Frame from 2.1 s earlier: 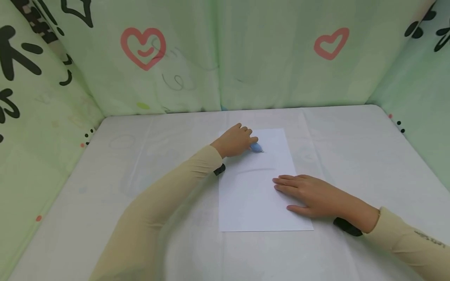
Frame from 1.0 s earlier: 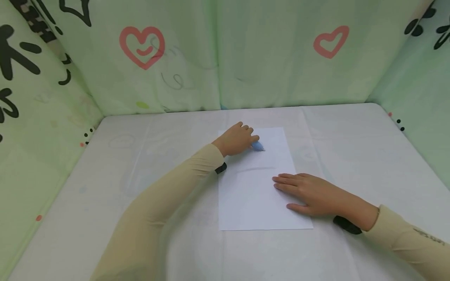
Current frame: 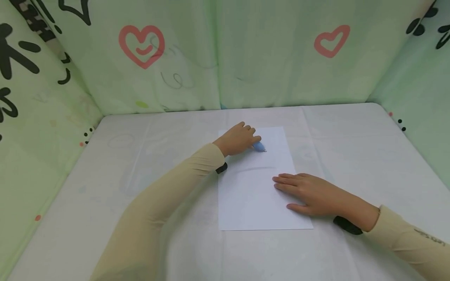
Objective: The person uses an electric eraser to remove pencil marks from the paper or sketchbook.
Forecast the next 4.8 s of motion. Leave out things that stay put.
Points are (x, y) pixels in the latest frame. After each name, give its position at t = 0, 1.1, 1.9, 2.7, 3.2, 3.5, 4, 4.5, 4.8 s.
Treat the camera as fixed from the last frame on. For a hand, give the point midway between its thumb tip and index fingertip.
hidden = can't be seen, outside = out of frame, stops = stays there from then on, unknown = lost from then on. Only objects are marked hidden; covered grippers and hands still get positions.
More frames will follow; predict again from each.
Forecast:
blue electric eraser: (258, 146) (260, 146) (260, 145) (229, 147) (214, 168) (215, 170) (221, 170) (224, 171) (224, 171)
left hand: (259, 144) (262, 144) (262, 143) (231, 146) (213, 167) (214, 169) (220, 168) stops

